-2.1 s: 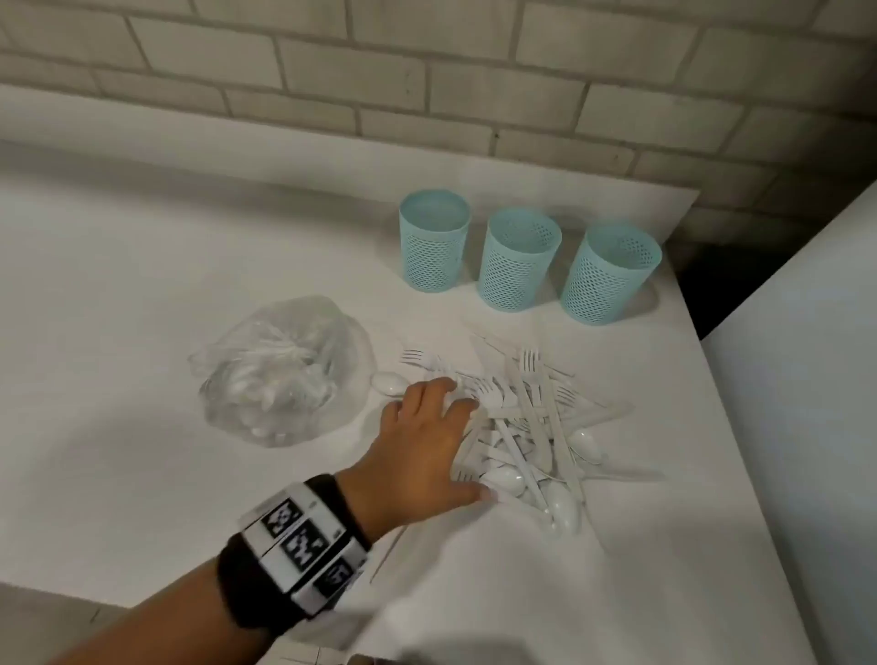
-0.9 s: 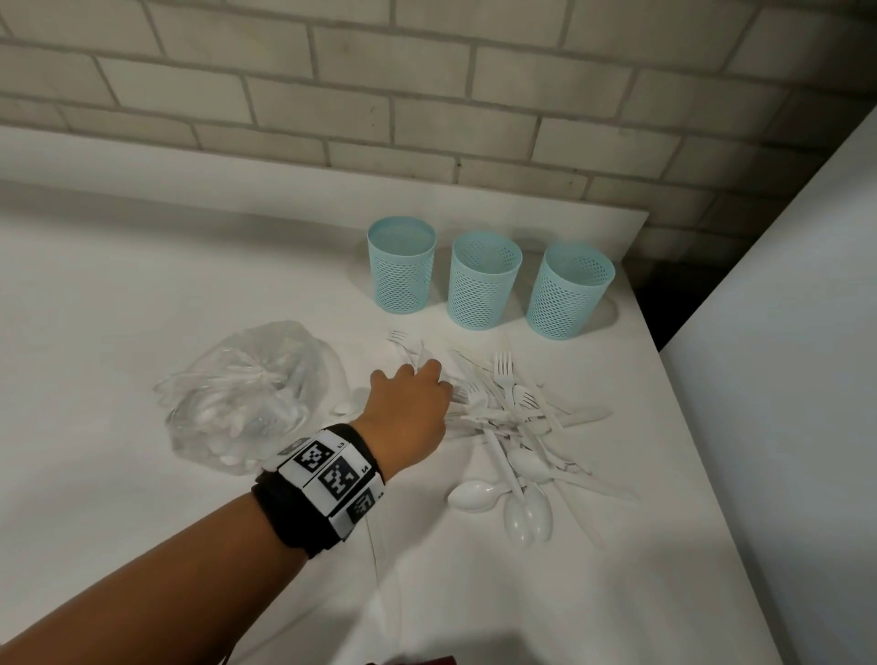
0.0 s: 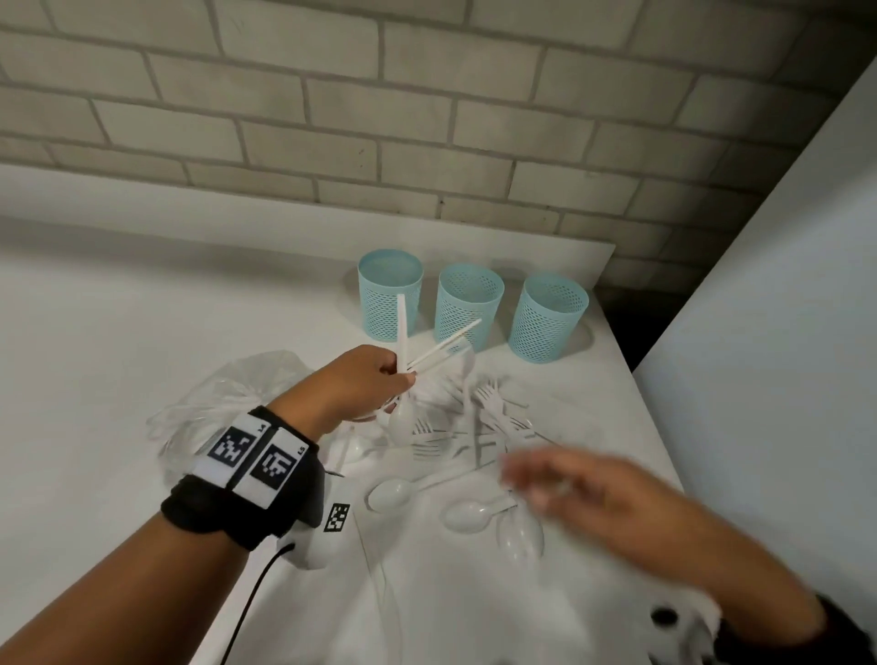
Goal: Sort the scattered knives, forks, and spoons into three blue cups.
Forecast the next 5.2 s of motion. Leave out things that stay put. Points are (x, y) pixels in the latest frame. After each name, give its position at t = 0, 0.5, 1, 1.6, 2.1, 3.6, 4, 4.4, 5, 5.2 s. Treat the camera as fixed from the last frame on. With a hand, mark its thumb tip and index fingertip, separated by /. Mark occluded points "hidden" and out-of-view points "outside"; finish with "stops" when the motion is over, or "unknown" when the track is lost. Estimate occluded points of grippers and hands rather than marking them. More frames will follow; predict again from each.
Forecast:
white plastic knife: hidden (468, 336) (476, 327) (466, 322) (446, 385) (425, 240) (391, 264) stops
white plastic spoon: hidden (433, 363) (431, 383) (416, 374) (411, 359) (401, 373) (399, 372) (398, 384) (469, 335) (486, 330)
white plastic spoon: hidden hidden hidden hidden hidden (355, 314) (360, 315) (378, 321) (399, 344) (407, 344)

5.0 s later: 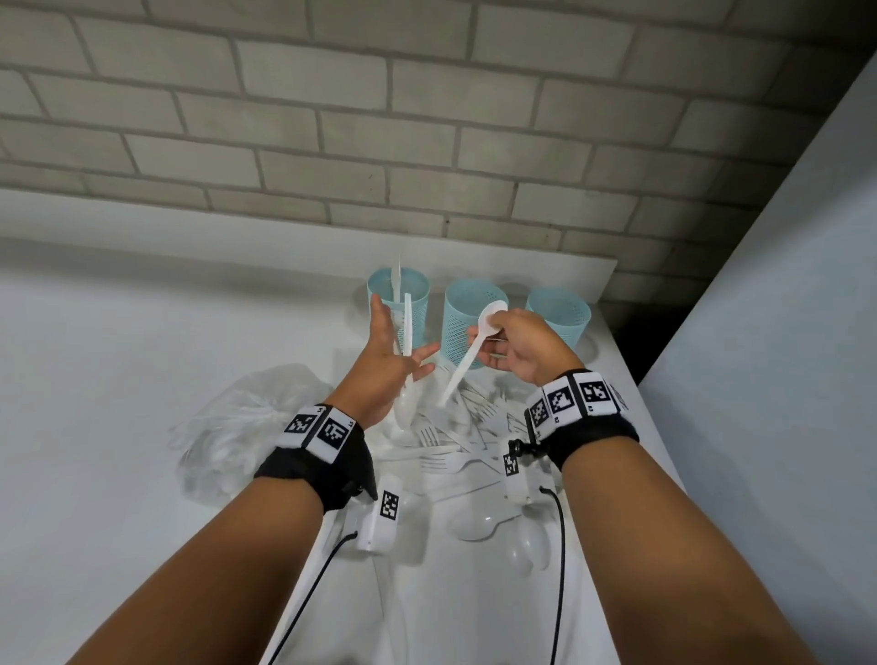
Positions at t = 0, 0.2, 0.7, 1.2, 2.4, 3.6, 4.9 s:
white plastic spoon: (474, 348) (490, 343) (488, 341) (483, 352) (503, 347) (591, 287) (561, 300)
white plastic spoon: (407, 357) (414, 356) (454, 367) (475, 384) (466, 363) (599, 280) (532, 300)
white plastic fork: hidden hidden (409, 349) (429, 348) (417, 303) (460, 274) (475, 297)
left hand: (433, 356)/(383, 284) (434, 371)/(386, 293) (440, 361)/(382, 287) (437, 374)/(404, 299) (446, 354)/(422, 342) (469, 261)/(466, 243) (416, 542)/(365, 536)
right hand: (491, 319)/(487, 316) (472, 297)/(476, 303) (469, 318)/(467, 324) (444, 324)/(449, 334) (471, 311)/(462, 340) (588, 246)/(586, 260) (491, 466)/(521, 445)

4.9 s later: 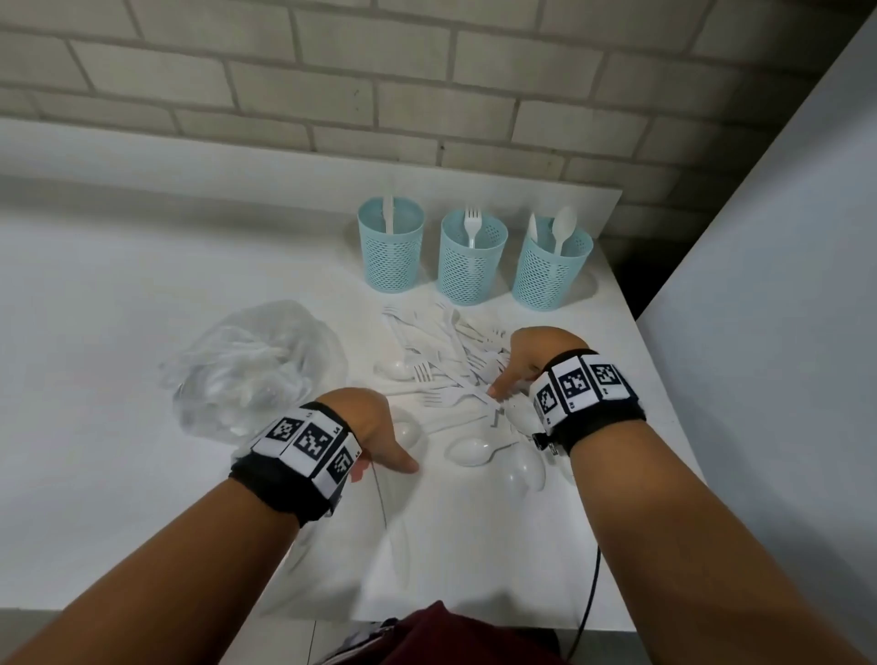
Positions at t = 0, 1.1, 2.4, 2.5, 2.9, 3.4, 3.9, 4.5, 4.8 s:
white plastic fork: hidden (473, 383) (511, 298) (513, 292) (515, 297) (508, 299) (522, 284) (509, 278) (509, 287)
white plastic fork: hidden hidden (467, 282) (467, 282) (474, 282) (487, 291) (540, 285) (528, 272) (530, 285)
white plastic fork: hidden hidden (430, 290) (431, 289) (447, 284) (463, 286) (479, 287) (479, 286) (513, 294)
white plastic spoon: hidden (428, 357) (430, 321) (431, 320) (439, 317) (435, 318) (432, 318) (429, 318) (423, 317)
left hand: (416, 468)/(365, 463) (453, 364)/(459, 361) (450, 315)/(454, 309) (451, 313)/(452, 301) (459, 314)/(454, 295) (465, 315)/(472, 316) (471, 314)/(478, 311) (470, 308)/(471, 314) (447, 305)/(461, 323)
right hand: (489, 397)/(518, 378) (449, 383)/(455, 367) (517, 255)/(489, 279) (512, 265)/(491, 276) (487, 274)/(502, 280) (486, 278)/(481, 287) (519, 246)/(513, 257) (487, 262)/(480, 273) (524, 264)/(519, 259)

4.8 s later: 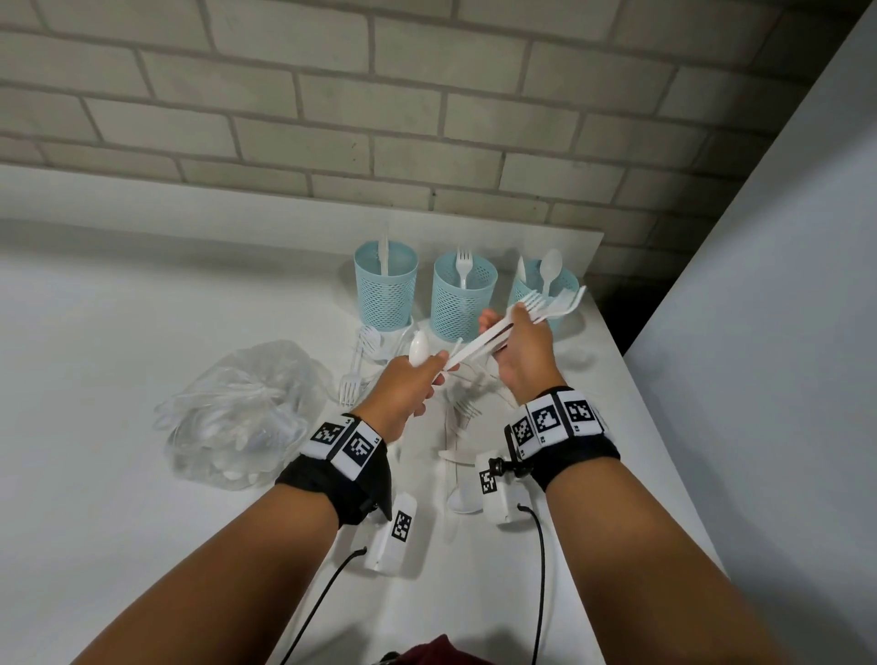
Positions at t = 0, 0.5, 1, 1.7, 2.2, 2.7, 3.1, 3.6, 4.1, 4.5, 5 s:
white plastic fork: (500, 326) (507, 283) (495, 235) (478, 252) (467, 264) stops
white plastic fork: (521, 325) (530, 266) (512, 230) (496, 253) (485, 268) stops
white plastic fork: (504, 333) (534, 269) (516, 230) (494, 248) (479, 259) stops
white plastic spoon: (418, 357) (397, 329) (379, 321) (380, 323) (380, 346) (421, 339) (450, 336) (481, 325) (580, 246) (557, 271) (556, 286)
white plastic spoon: hidden (427, 357) (415, 329) (421, 331) (432, 330) (465, 326) (453, 323) (505, 295) (606, 260) (567, 264) (575, 281)
left hand: (442, 345)/(455, 362) (412, 323)/(418, 309) (398, 309)/(402, 294) (400, 312)/(400, 295) (387, 314)/(380, 302) (439, 328)/(455, 336) (469, 366)/(468, 333) (487, 347)/(479, 334) (401, 349)/(382, 336) (403, 364)/(354, 343) (443, 371)/(412, 348)
right hand: (515, 305)/(509, 300) (503, 248)/(493, 262) (494, 202)/(490, 215) (440, 233)/(441, 234) (449, 335)/(455, 345) (467, 274)/(454, 293) (415, 324)/(428, 312) (498, 291)/(494, 276) (635, 246)/(648, 239) (560, 252)/(572, 240) (539, 366)/(562, 364)

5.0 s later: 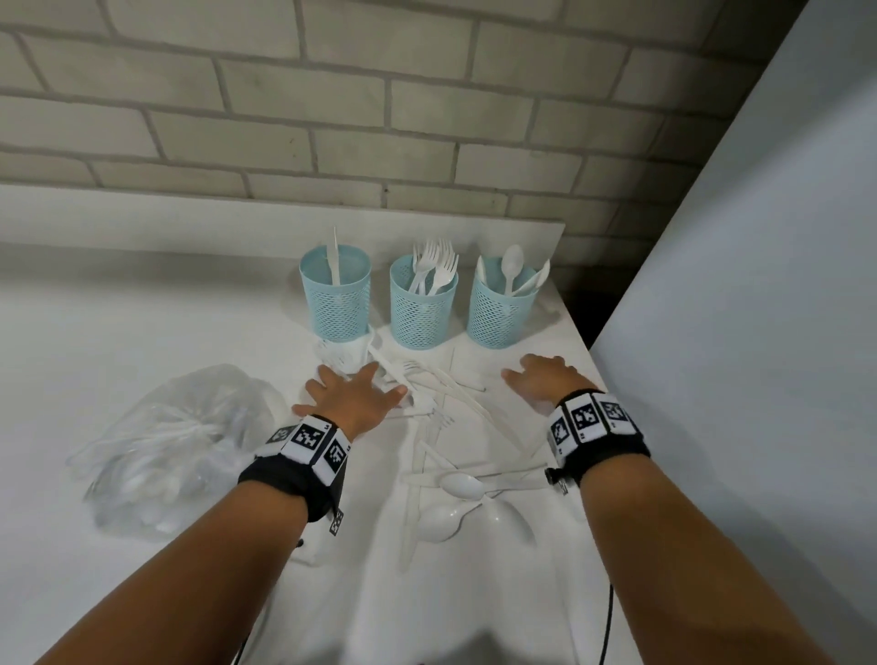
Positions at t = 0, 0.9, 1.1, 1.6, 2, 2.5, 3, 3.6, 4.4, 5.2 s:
bunch of white plastic knives: hidden hidden (428, 430) (455, 387) (457, 373) (427, 343) (433, 316) (431, 337) (409, 373) (423, 342)
bunch of white plastic forks: hidden (404, 393) (402, 393) (408, 381) (413, 359) (391, 361) (383, 324) (397, 354) (393, 361) (356, 363)
left hand: (403, 384)/(370, 359) (413, 421)/(429, 413) (413, 423)/(414, 393) (409, 399)/(365, 359) (409, 370)/(422, 367) (405, 327)/(423, 319) (388, 312)/(396, 302) (403, 348)/(426, 339) (425, 360)/(427, 349) (388, 341)/(389, 344)
right hand: (504, 370)/(528, 364) (423, 417)/(420, 423) (410, 419)/(414, 425) (437, 373)/(428, 367) (438, 334)/(435, 332) (414, 295)/(408, 293) (432, 264)/(425, 263) (431, 283)/(414, 273) (428, 295)/(427, 292) (457, 310)/(476, 331)

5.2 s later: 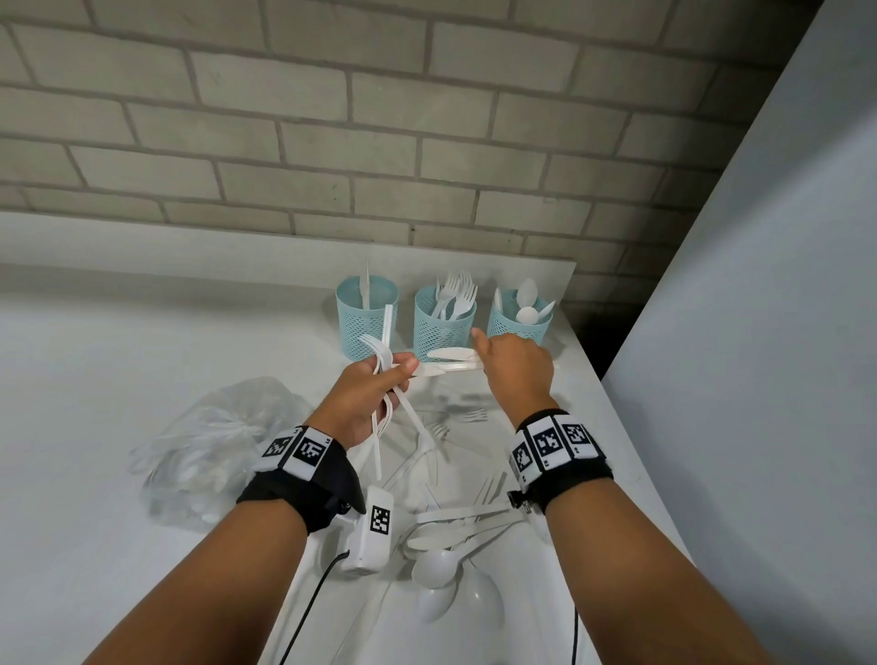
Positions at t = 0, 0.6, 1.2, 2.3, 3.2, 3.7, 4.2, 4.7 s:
bunch of white plastic knives: (445, 362) (424, 366) (410, 244) (378, 289) stops
bunch of white plastic forks: (385, 377) (382, 369) (346, 372) (377, 376) (405, 373) (405, 382) (417, 382) (413, 381)
left hand: (415, 358)/(415, 361) (413, 350)/(406, 359) (357, 351)/(362, 337) (389, 351)/(400, 349) (431, 379)/(436, 383) (399, 374)/(398, 363) (365, 348)/(381, 343) (388, 350)/(413, 357)
right hand: (476, 334)/(493, 354) (426, 345)/(426, 381) (399, 244)/(393, 237) (370, 321)/(380, 360) (412, 290)/(409, 300) (442, 345)/(439, 363) (417, 378)/(419, 396) (399, 378)/(388, 377)

